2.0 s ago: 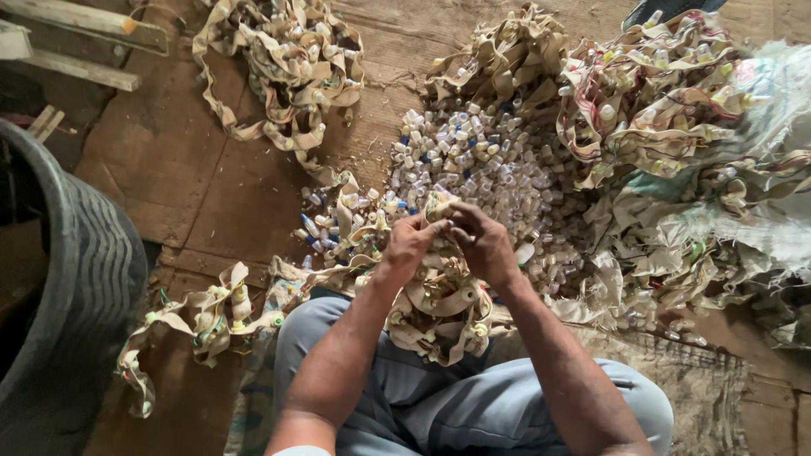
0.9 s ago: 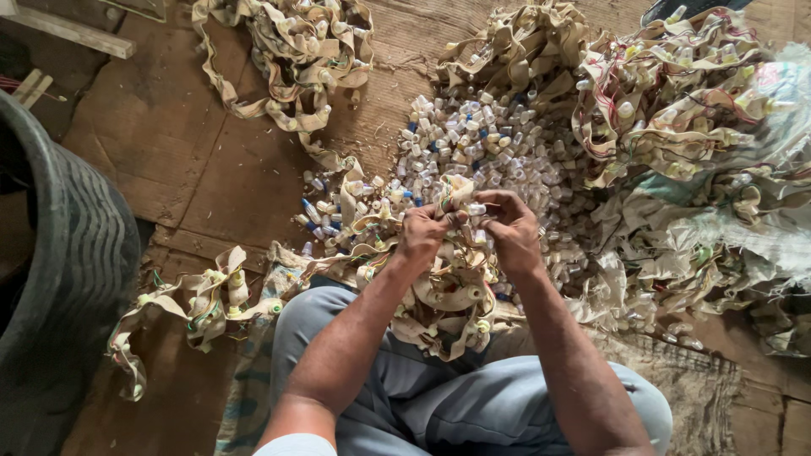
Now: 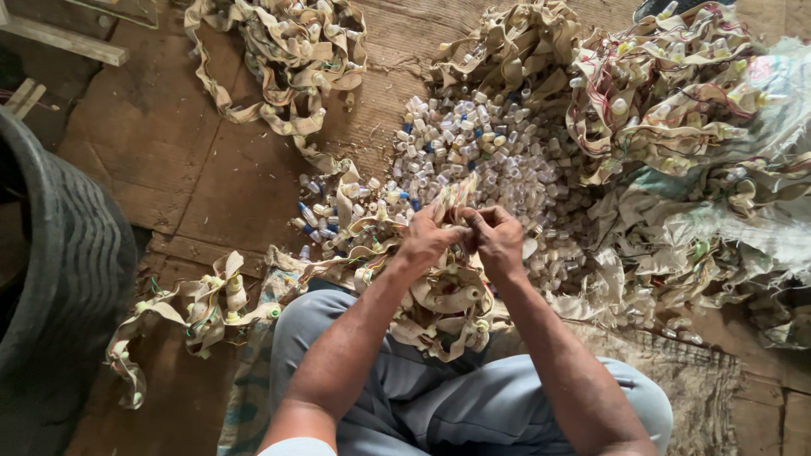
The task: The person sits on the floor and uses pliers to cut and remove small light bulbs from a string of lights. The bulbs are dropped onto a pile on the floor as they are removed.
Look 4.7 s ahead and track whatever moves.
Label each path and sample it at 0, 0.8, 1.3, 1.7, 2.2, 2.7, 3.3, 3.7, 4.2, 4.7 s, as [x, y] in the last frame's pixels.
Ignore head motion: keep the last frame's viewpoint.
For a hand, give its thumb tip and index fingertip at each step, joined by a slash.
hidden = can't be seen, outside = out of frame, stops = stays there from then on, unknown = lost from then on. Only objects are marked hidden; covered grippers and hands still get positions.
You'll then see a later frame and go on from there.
small clear bulb: hidden hidden hidden hidden hidden hidden [465, 216] [492, 186] hidden hidden
left hand: [469, 229]/[469, 215] [453, 225]/[458, 229] [450, 202]/[426, 196] [448, 210]/[452, 207] [467, 230]/[444, 206] [457, 221]/[451, 202] [451, 213]/[445, 198] [454, 216]/[446, 198] [458, 223]/[438, 186] [459, 221]/[466, 214]
right hand: [469, 209]/[468, 217] [506, 206]/[519, 187] [484, 210]/[483, 201] [455, 238]/[444, 231] [486, 205]/[485, 207] [469, 217]/[468, 214] [475, 227]/[476, 207] [499, 217]/[505, 190] [493, 212]/[495, 202] [479, 207]/[476, 228]

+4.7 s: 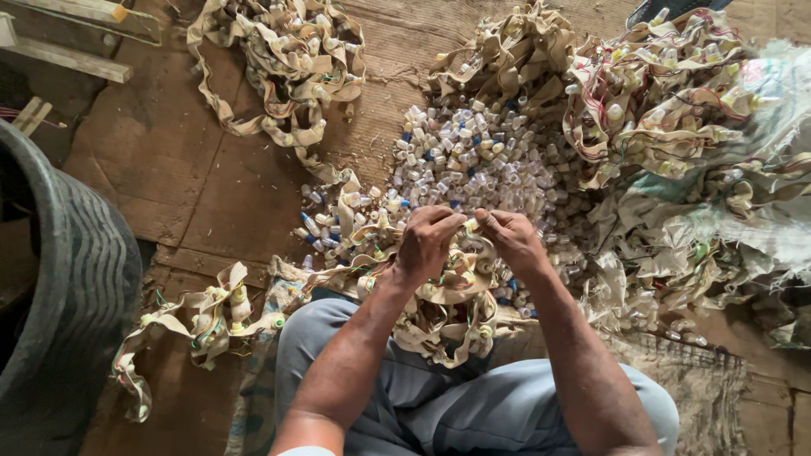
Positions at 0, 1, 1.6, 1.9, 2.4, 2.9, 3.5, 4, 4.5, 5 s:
beige fabric light string: [456, 271] [455, 270] [462, 270] [463, 266] [442, 259] [455, 257] [454, 253] [454, 267] stops
small clear bulb: [474, 224] [535, 176] hidden hidden hidden hidden hidden hidden hidden hidden
left hand: [456, 224]/[463, 218] [448, 217]/[449, 203] [458, 250]/[462, 221] [438, 242]/[440, 238] [413, 193]/[421, 195] [442, 213]/[454, 196] [416, 194]/[419, 203] [455, 208]/[457, 220] [451, 204]/[455, 217] [436, 192]/[444, 200]
right hand: [476, 210]/[473, 231] [506, 205]/[523, 176] [499, 207]/[507, 193] [586, 187]/[593, 182] [469, 213]/[482, 187] [510, 208]/[512, 180] [489, 220]/[525, 175] [470, 218]/[464, 215] [462, 219]/[463, 215] [495, 215]/[512, 186]

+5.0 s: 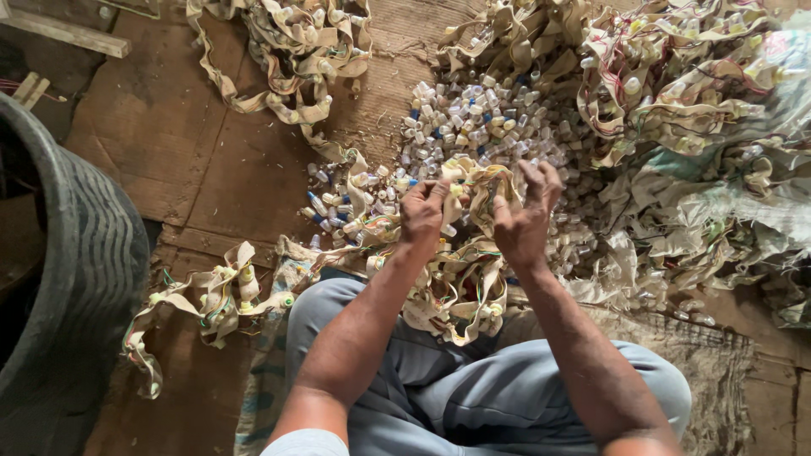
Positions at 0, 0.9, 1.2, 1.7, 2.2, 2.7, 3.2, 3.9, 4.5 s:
beige fabric light string: [461, 248] [462, 254] [467, 251] [465, 250] [467, 248] [466, 254] [468, 251] [467, 252] [475, 240]
small clear bulb: hidden hidden [482, 201] [480, 203] [553, 164] hidden hidden hidden hidden
left hand: [444, 177]/[452, 185] [462, 192]/[470, 200] [463, 193]/[466, 202] [457, 192]/[465, 204] [454, 190]/[461, 203] [473, 202]/[464, 213] [458, 191]/[463, 196] [466, 193]/[470, 192] [462, 242]/[466, 200]
right hand: [505, 200]/[523, 170] [472, 212]/[474, 208] [486, 210]/[481, 190] [496, 199]/[499, 184] [525, 198]/[535, 169] [489, 201]/[481, 211] [479, 203]/[476, 202] [481, 203]/[474, 199] [538, 181]/[526, 180]

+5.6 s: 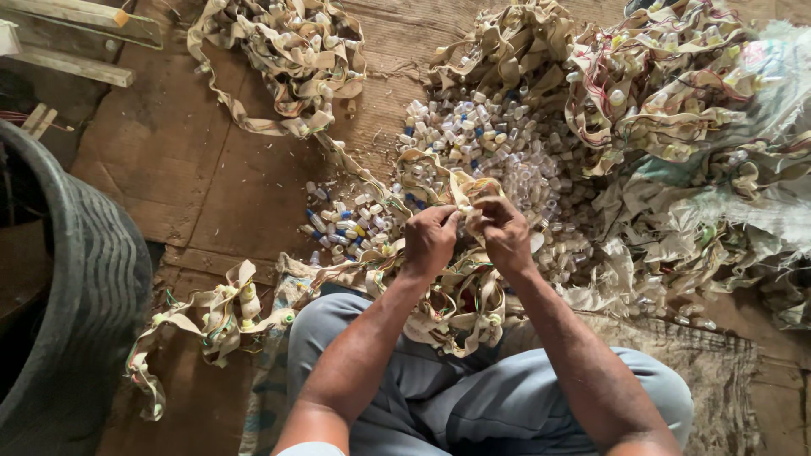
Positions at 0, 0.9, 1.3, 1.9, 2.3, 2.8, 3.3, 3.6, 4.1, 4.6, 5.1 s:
small clear bulb: hidden hidden hidden hidden [468, 217] [514, 191] hidden hidden hidden hidden hidden
left hand: [456, 211]/[456, 207] [418, 190]/[423, 195] [438, 199]/[438, 204] [453, 224]/[452, 226] [452, 223]/[452, 228] [450, 222]/[450, 234] [464, 286]/[472, 285] [454, 215]/[462, 232] [446, 213]/[455, 230] [444, 212]/[456, 224] [448, 229]/[457, 240]
right hand: [475, 211]/[475, 203] [494, 202]/[490, 195] [477, 212]/[488, 205] [471, 215]/[470, 208] [469, 211]/[467, 208] [506, 204]/[515, 178] [468, 221]/[464, 223] [476, 212]/[473, 219] [466, 218]/[465, 227] [470, 221]/[469, 215] [466, 218]/[463, 209]

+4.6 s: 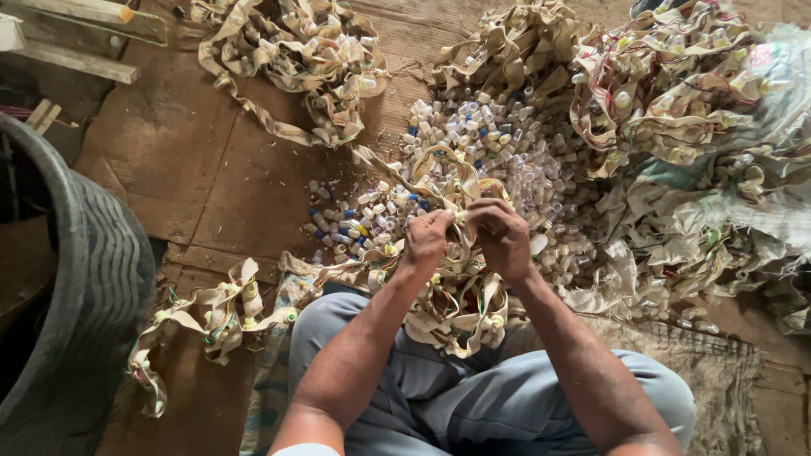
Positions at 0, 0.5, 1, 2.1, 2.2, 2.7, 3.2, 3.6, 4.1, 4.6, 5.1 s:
left hand: [448, 212]/[459, 224] [452, 229]/[460, 240] [430, 194]/[440, 198] [446, 208]/[446, 209] [448, 209]/[448, 214] [470, 233]/[471, 238] [458, 219]/[465, 228] [447, 211]/[454, 213] [450, 215]/[457, 222] [447, 211]/[453, 213] [457, 230]/[465, 239]
right hand: [473, 221]/[472, 215] [470, 217]/[467, 208] [447, 239]/[447, 229] [472, 224]/[464, 209] [468, 224]/[467, 214] [491, 205]/[497, 185] [477, 212]/[474, 215] [470, 227]/[466, 214] [465, 223]/[463, 221] [474, 226]/[468, 214] [487, 207]/[482, 204]

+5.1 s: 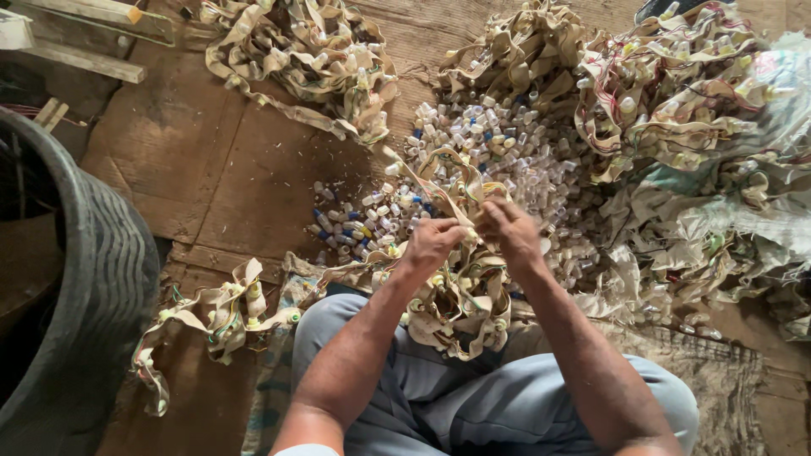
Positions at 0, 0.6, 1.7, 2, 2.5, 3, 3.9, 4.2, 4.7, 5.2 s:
beige fabric light string: [464, 258] [439, 252] [445, 252] [445, 251] [422, 265] [423, 204] [453, 211] [432, 156] [424, 144] [424, 144]
red-handled pliers: hidden hidden hidden hidden hidden hidden [468, 293] [468, 293] [457, 274] [526, 233]
left hand: [459, 232]/[466, 240] [430, 205]/[437, 207] [431, 202]/[428, 195] [420, 197]/[427, 194] [328, 170]/[338, 160] [325, 95]/[329, 106] [416, 193]/[412, 158] [370, 105]/[349, 104] [393, 198]/[378, 200] [400, 181]/[378, 178]
right hand: [488, 208]/[484, 206] [438, 254]/[435, 238] [447, 205]/[449, 200] [511, 191]/[529, 183] [450, 302]/[451, 279] [453, 138]/[451, 120] [502, 159]/[487, 161] [498, 109]/[501, 97] [465, 261]/[473, 252] [503, 252]/[509, 248]

